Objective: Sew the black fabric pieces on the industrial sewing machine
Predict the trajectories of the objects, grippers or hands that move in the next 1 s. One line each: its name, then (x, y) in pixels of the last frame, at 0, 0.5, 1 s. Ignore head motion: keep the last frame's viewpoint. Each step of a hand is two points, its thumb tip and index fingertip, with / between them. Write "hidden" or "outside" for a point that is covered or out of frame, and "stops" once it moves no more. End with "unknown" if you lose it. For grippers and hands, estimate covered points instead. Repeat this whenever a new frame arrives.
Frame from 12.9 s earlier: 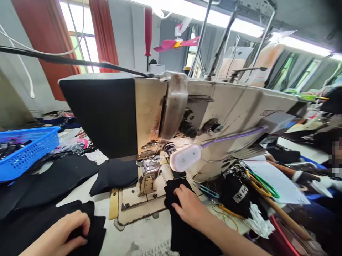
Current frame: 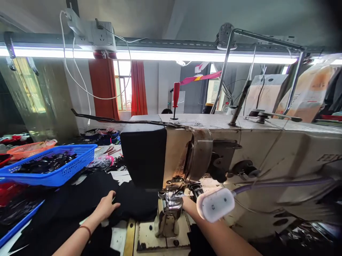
black fabric piece: (91, 196) (84, 197) (84, 197)
left hand: (121, 190)/(120, 188) outside outside

